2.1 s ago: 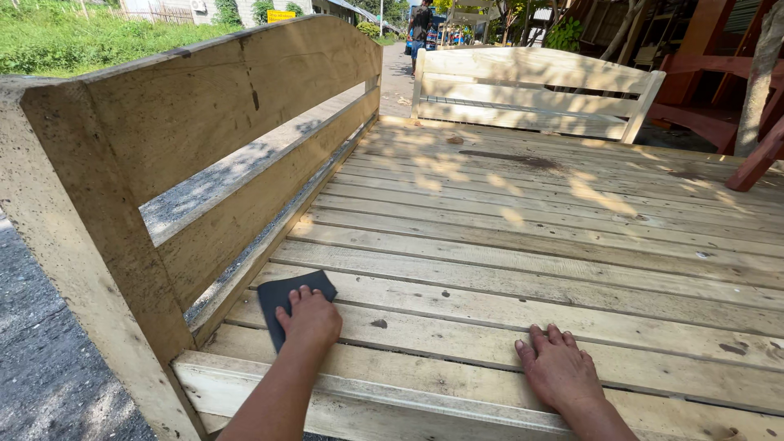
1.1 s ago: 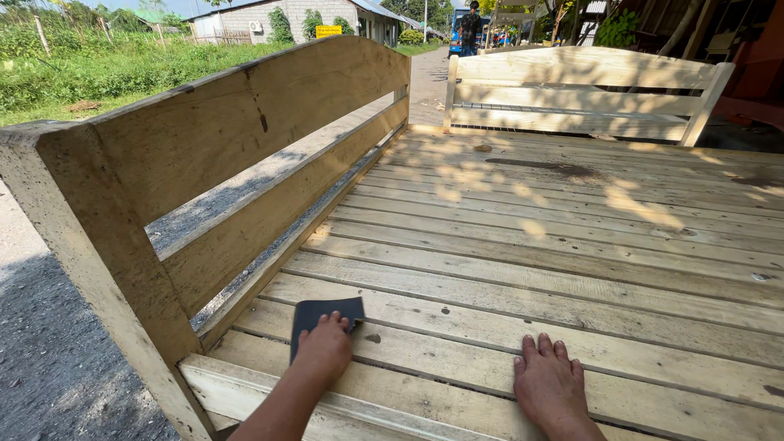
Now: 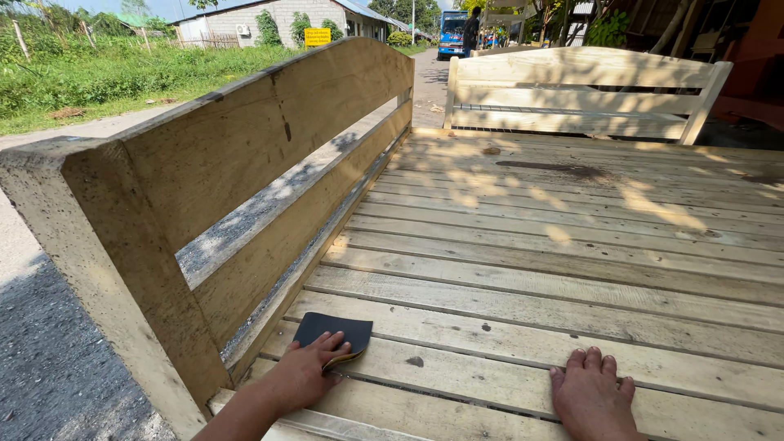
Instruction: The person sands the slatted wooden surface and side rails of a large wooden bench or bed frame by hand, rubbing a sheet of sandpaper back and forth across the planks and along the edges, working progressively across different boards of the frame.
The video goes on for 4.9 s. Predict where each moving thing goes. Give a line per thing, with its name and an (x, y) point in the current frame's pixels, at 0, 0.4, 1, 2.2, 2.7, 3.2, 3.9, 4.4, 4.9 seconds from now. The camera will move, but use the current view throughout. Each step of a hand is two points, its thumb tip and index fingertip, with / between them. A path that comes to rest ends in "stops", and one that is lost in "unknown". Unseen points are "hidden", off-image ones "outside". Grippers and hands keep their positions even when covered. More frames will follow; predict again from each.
dark folded sandpaper sheet: (332, 336) (363, 350) (323, 319) (327, 318) (336, 318) (342, 309) (327, 325) (328, 321) (335, 321)
left hand: (334, 380)/(343, 349) (340, 396)/(364, 371) (313, 348)/(319, 321) (322, 341)/(326, 320) (338, 337)/(337, 317) (336, 329)/(344, 310) (307, 358)/(323, 330) (314, 351)/(326, 326) (321, 348)/(331, 325)
right hand: (556, 369)/(582, 352) (568, 370)/(591, 356) (562, 361)/(598, 347) (544, 359)/(581, 342) (548, 360)/(585, 345) (552, 362)/(588, 347) (558, 364)/(592, 347) stops

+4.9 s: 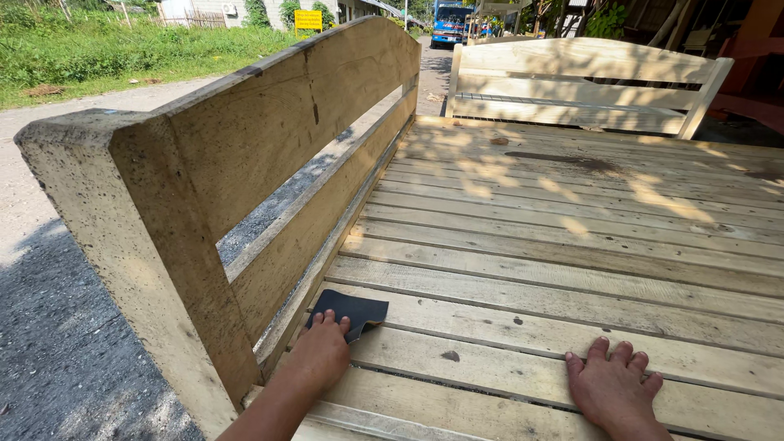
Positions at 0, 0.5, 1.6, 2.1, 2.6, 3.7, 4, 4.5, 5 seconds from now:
dark folded sandpaper sheet: (348, 312) (355, 314) (374, 330) (471, 354) (434, 342) (442, 329) (447, 325) (453, 326) (461, 330)
left hand: (335, 340)/(343, 316) (348, 343)/(351, 319) (364, 360)/(367, 332) (467, 385)/(468, 358) (437, 373)/(433, 341) (426, 366)/(439, 339) (437, 352)/(445, 331) (443, 350)/(451, 327) (456, 356)/(459, 330)
right hand: (572, 355)/(606, 343) (569, 352)/(603, 339) (563, 351)/(596, 336) (559, 347)/(594, 334) (557, 349)/(592, 335) (551, 349)/(586, 334) (550, 348)/(585, 333) stops

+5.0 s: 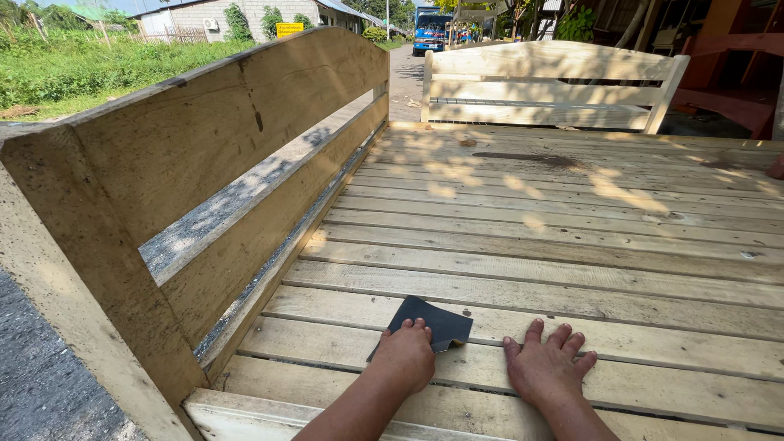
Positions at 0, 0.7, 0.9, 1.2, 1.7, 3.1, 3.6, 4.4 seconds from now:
dark folded sandpaper sheet: (425, 327) (414, 349) (404, 313) (402, 350) (405, 345) (333, 333) (285, 340) (293, 372)
left hand: (419, 353)/(424, 328) (388, 387)/(409, 361) (395, 336)/(402, 320) (377, 384)/(395, 359) (382, 383)/(401, 355) (332, 356)/(333, 337) (281, 362)/(274, 360) (273, 396)/(280, 387)

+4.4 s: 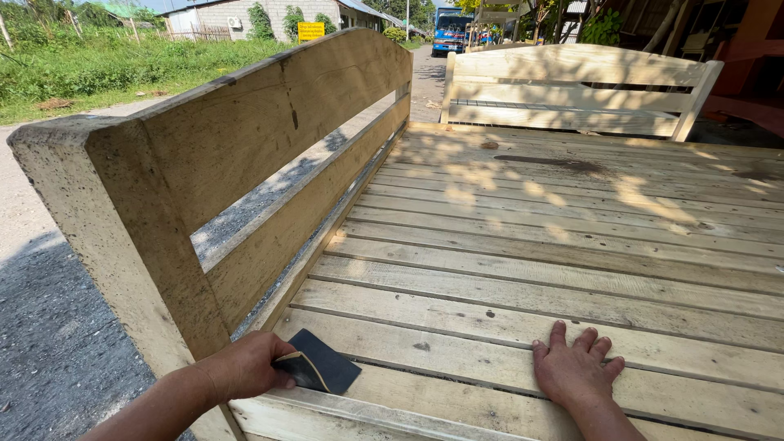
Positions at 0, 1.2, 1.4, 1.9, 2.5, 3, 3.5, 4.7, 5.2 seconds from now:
dark folded sandpaper sheet: (316, 364) (394, 384) (507, 405) (364, 375) (414, 382) (478, 396) (615, 410) (464, 326) (346, 309)
left hand: (297, 386)/(303, 377) (376, 401)/(377, 396) (497, 430)/(489, 424) (344, 388)/(347, 378) (398, 402)/(400, 398) (463, 416)/(458, 414) outside/(627, 430) (493, 350)/(487, 321) (381, 321)/(374, 292)
right hand: (540, 343)/(563, 324) (537, 343)/(562, 324) (537, 341)/(562, 322) (537, 341)/(561, 321) (591, 340)/(570, 332) (612, 328)/(580, 332) (661, 325)/(604, 318) (582, 341)/(565, 332) (569, 351)/(558, 342)

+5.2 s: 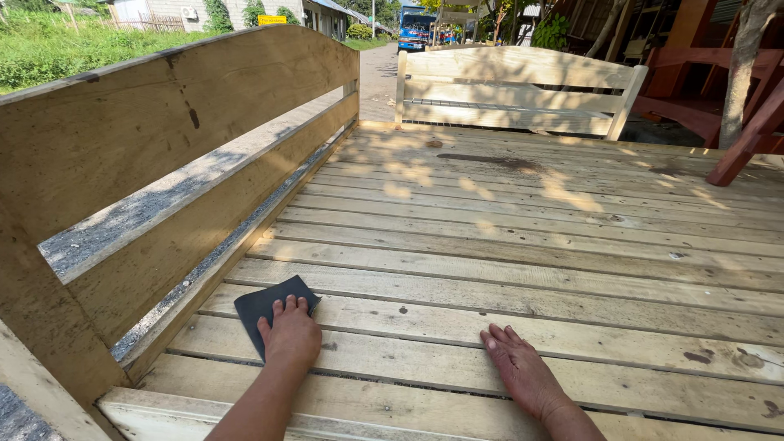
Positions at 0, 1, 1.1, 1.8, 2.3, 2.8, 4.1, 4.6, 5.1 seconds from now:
dark folded sandpaper sheet: (274, 311) (300, 295) (301, 300) (307, 296) (308, 296) (339, 300) (390, 318) stops
left hand: (311, 322)/(306, 293) (314, 316)/(321, 291) (318, 323)/(326, 300) (320, 317)/(331, 297) (324, 315)/(332, 290) (355, 323)/(365, 296) (399, 349)/(412, 320) (400, 348)/(413, 319) (404, 342)/(413, 327)
right hand: (489, 341)/(484, 333) (472, 340)/(484, 321) (472, 342)/(487, 321) (469, 339)/(485, 318) (464, 343)/(481, 317) (462, 339)/(476, 312) (454, 340)/(469, 312) (455, 342)/(470, 314) (461, 339)/(470, 313)

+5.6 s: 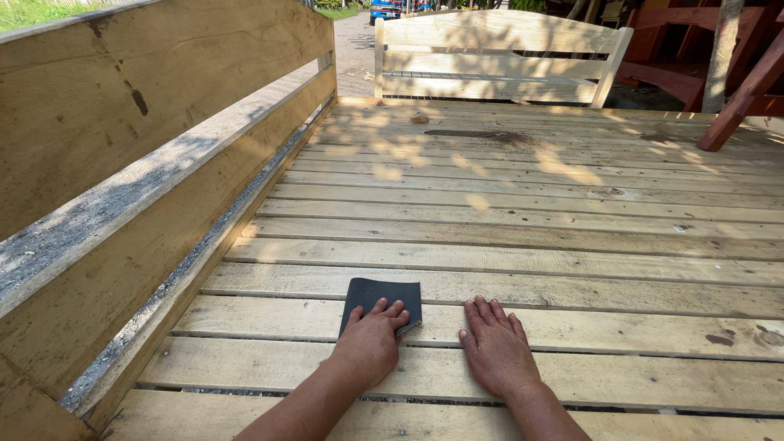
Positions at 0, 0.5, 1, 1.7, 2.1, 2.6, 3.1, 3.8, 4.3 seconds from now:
dark folded sandpaper sheet: (381, 306) (386, 304) (388, 300) (390, 279) (425, 296) (444, 308) (384, 287) (379, 319) (391, 308)
left hand: (394, 334)/(405, 314) (395, 338)/(408, 311) (400, 326)/(409, 312) (410, 301)/(415, 284) (447, 324)/(453, 303) (461, 347)/(472, 311) (402, 307)/(410, 284) (391, 356)/(401, 330) (409, 334)/(410, 308)
right hand: (463, 331)/(470, 302) (464, 332)/(471, 303) (465, 330)/(472, 301) (470, 314)/(470, 303) (475, 307)/(473, 289) (495, 298)/(501, 276) (483, 302)/(468, 302) (452, 322)/(467, 299) (453, 320)/(464, 294)

